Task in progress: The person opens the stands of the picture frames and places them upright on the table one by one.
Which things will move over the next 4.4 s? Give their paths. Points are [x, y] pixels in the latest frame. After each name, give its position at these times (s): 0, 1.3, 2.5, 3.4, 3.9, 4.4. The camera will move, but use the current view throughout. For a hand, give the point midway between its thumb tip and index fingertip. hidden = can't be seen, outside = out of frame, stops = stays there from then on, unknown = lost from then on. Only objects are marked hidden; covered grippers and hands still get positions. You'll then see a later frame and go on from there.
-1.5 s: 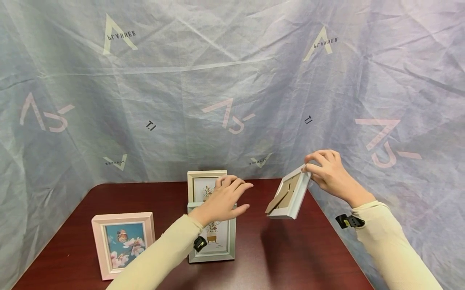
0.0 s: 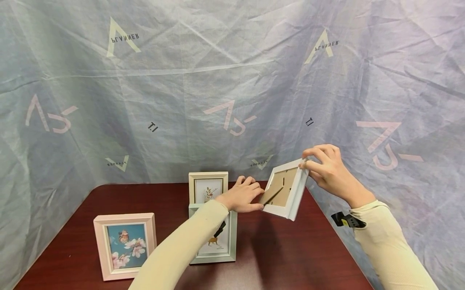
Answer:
silver picture frame: [285, 190] [287, 192] [291, 193] [287, 204] [282, 220] [279, 230]
left hand: [264, 200] [256, 196] [266, 181] [264, 184] [260, 198] [258, 207]
right hand: [307, 170] [310, 170] [310, 173] [304, 182] [300, 196] [297, 205]

